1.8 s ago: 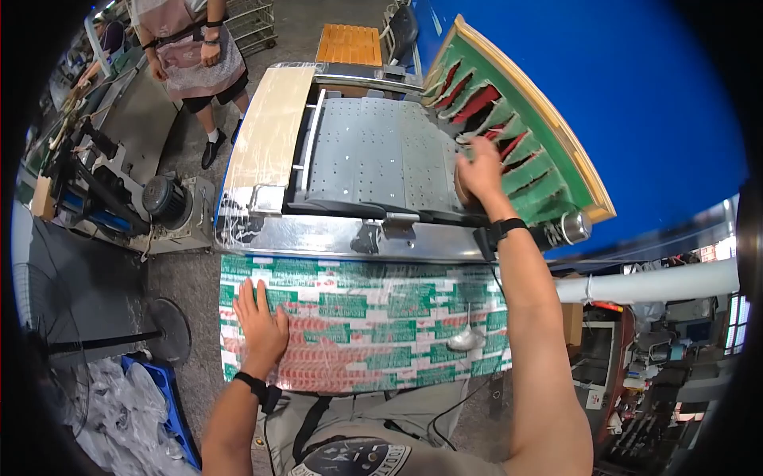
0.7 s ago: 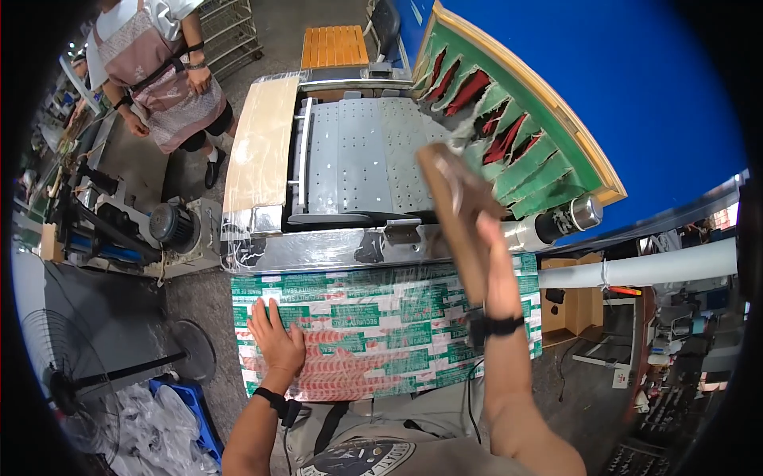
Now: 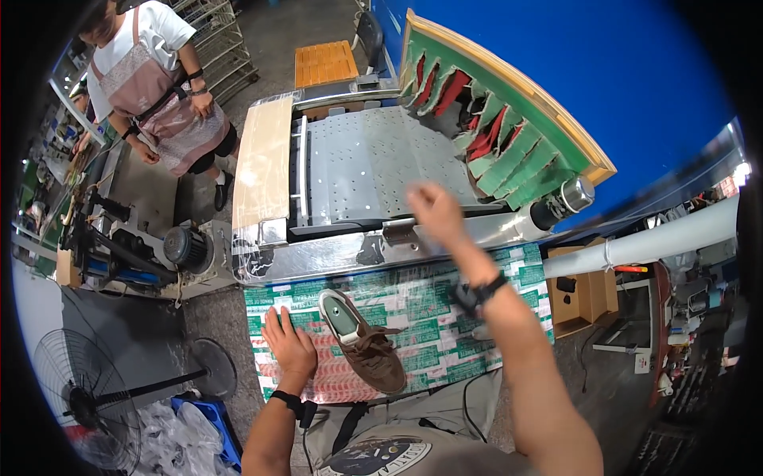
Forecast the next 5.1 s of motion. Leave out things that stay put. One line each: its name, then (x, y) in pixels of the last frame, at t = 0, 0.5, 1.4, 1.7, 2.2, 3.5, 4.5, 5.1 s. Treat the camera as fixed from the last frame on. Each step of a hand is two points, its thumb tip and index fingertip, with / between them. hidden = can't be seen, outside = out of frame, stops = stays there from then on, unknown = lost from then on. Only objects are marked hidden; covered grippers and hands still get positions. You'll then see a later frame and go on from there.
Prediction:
brown sneaker with green last: (362, 344) (362, 344) (362, 344) (359, 331) (363, 344) (362, 331) (369, 359) (367, 339)
brown sneaker with green last: hidden (471, 136) (418, 328) (422, 350) stops
left hand: (300, 332)/(282, 309) (302, 335)/(283, 310) (307, 320)/(288, 301) (375, 346)/(332, 317) (370, 353)/(345, 321) (366, 371)/(374, 370) (355, 345)/(353, 339) (356, 345)/(353, 337)
right hand: (408, 197)/(411, 194) (461, 150)/(489, 140) (424, 347)/(441, 322) (368, 342)/(378, 315) (368, 374)/(377, 373) (361, 352)/(366, 349) outside (366, 357)/(369, 351)

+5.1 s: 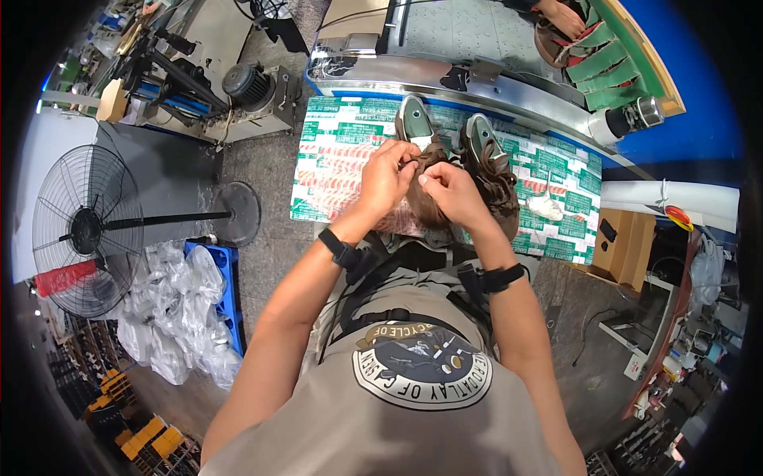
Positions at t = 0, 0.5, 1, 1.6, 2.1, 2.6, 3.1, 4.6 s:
white-handled lacing awl: (546, 207) (546, 207) (546, 207) (548, 214) (443, 197) (418, 215) (452, 194) (433, 243)
left hand: (413, 165)/(413, 154) (408, 169)/(409, 163) (293, 86)/(300, 80) (423, 117)/(395, 90) (424, 117)/(404, 102) (432, 119)/(415, 107) (435, 124)/(400, 100) (433, 123)/(406, 102)
right hand: (420, 179)/(424, 177) (429, 167)/(431, 157) (554, 148)/(547, 150) (541, 214)/(548, 204) (434, 199)/(438, 165) (415, 226)/(410, 188) (444, 194)/(455, 157) (426, 245)/(437, 200)

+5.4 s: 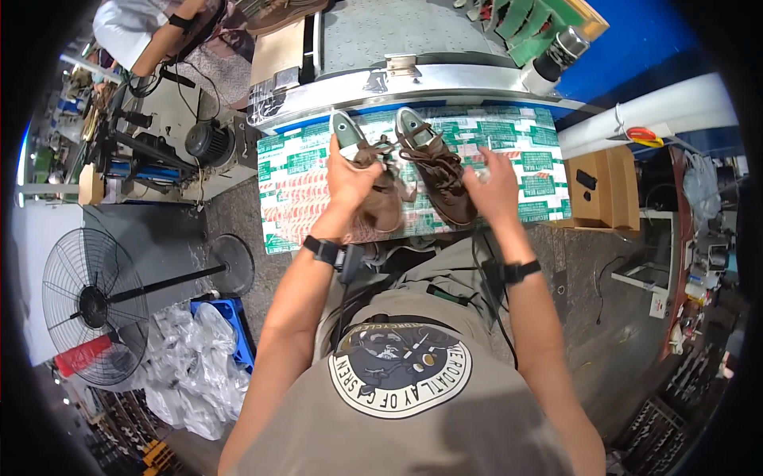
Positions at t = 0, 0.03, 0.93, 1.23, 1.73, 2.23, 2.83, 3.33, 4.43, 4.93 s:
brown sneaker with green last: (371, 175) (365, 178) (326, 180) stops
brown sneaker with green last: (435, 168) (435, 168) (432, 172) (437, 163) (433, 178) (440, 163) (440, 169) (441, 169) (392, 183) (399, 181)
white-handled lacing awl: (482, 174) (485, 172) (514, 182) stops
left hand: (375, 164)/(339, 134) (372, 166)/(342, 134) (412, 137)/(407, 142) (441, 33)/(437, 12) (421, 188)/(423, 169) (429, 173)/(428, 158) (430, 181)/(429, 166) (460, 167)/(459, 176) (271, 116)/(250, 100) (391, 191)/(384, 194)
right hand: (467, 172)/(481, 147) (475, 169)/(488, 149) (432, 175)/(451, 159) (442, 163)/(453, 165) (439, 174)/(442, 159) (477, 176)/(476, 177) (466, 154)/(460, 142) (449, 203)/(458, 163) (508, 143)/(520, 134) (423, 194)/(427, 188)

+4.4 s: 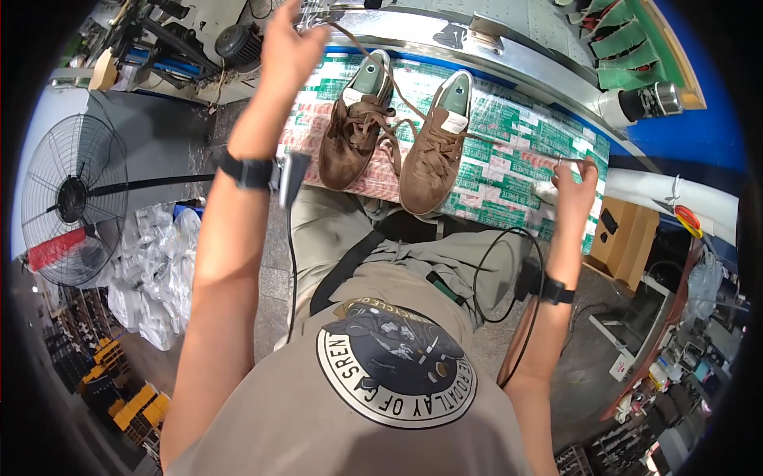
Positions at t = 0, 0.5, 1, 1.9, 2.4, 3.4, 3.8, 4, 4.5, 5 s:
white-handled lacing awl: (545, 190) (545, 190) (545, 190) (545, 190) (545, 190) (542, 194) (487, 198) (475, 181) (470, 182) (498, 238)
left hand: (322, 25)/(303, 3) (427, 151)/(417, 152) (444, 127)/(419, 125) (428, 162)/(421, 158) (428, 136)/(426, 129) (416, 127)/(422, 105) (465, 111)/(444, 74) (463, 110)/(443, 74) (474, 107)/(447, 76) (470, 106)/(443, 84)
right hand: (568, 156)/(580, 152) (462, 169)/(468, 165) (436, 165)/(450, 167) (477, 147)/(475, 147) (446, 141)/(451, 140) (533, 185)/(551, 167) (497, 180)/(477, 174) (475, 175)/(473, 153) (450, 184)/(469, 147) (480, 235)/(501, 196)

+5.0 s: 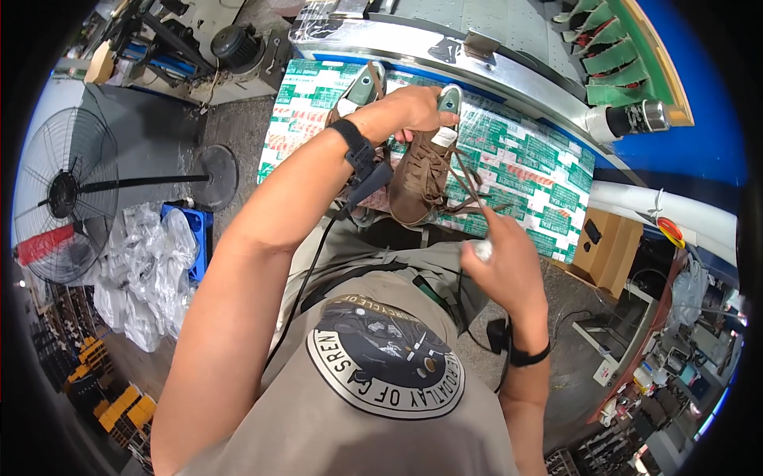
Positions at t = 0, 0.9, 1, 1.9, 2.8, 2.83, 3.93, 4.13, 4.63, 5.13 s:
brown sneaker with green last: (427, 161) (430, 158) (432, 154) (422, 154) (423, 161) (425, 163) (440, 167) stops
white-handled lacing awl: (483, 249) (367, 236) (415, 210) (363, 233) (451, 232) (450, 231) (484, 207) (480, 266) (489, 200) (462, 225)
left hand: (460, 120)/(434, 97) (464, 120)/(430, 111) (464, 124)/(436, 98) (454, 126)/(430, 97) (453, 126)/(419, 107) (454, 127)/(419, 108) (468, 130)/(433, 123) (472, 131)/(437, 123) (470, 131)/(438, 125) (468, 133)/(436, 114)
right hand: (465, 246)/(486, 208) (350, 237)/(366, 198) (399, 208)/(422, 168) (346, 232)/(366, 187) (433, 229)/(460, 186) (434, 227)/(461, 187) (475, 211)/(488, 170) (466, 261)/(491, 217) (483, 199)/(508, 173) (451, 224)/(474, 191)

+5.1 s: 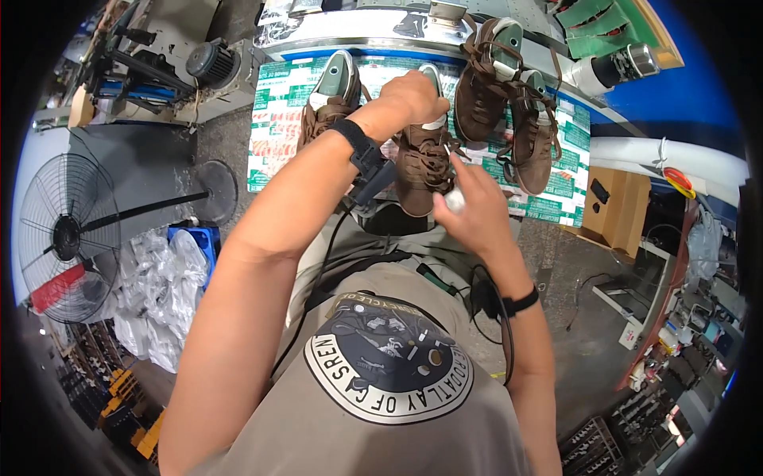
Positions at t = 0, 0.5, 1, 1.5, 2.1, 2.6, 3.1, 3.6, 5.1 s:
brown sneaker with green last: (328, 105) (328, 105) (328, 105) (328, 105) (328, 105) (329, 125) (271, 17) outside hidden
brown sneaker with green last: (422, 146) (430, 148) (431, 149) (417, 148) (417, 149) (428, 146) outside outside hidden
brown sneaker with green last: (485, 83) (485, 83) (485, 83) (485, 83) (485, 83) (485, 83) hidden hidden (322, 148)
brown sneaker with green last: (533, 133) (533, 133) (533, 133) (533, 133) (533, 133) (533, 133) hidden hidden (438, 127)
white-handled lacing awl: (454, 200) (476, 204) (477, 175) (500, 181) stops
left hand: (446, 104)/(411, 91) (438, 127)/(417, 99) (424, 172)/(417, 172) (390, 145)/(394, 153) (354, 145)/(365, 132) (348, 143)/(319, 109) (299, 17)/(273, 10) outside (343, 154)/(308, 136)
right hand: (443, 201)/(462, 163) (458, 201)/(480, 167) (462, 170)/(488, 141) (423, 166)/(432, 156) (439, 178)/(452, 170) (407, 162)/(454, 126) (323, 4)/outside outside (426, 128)/(472, 92)

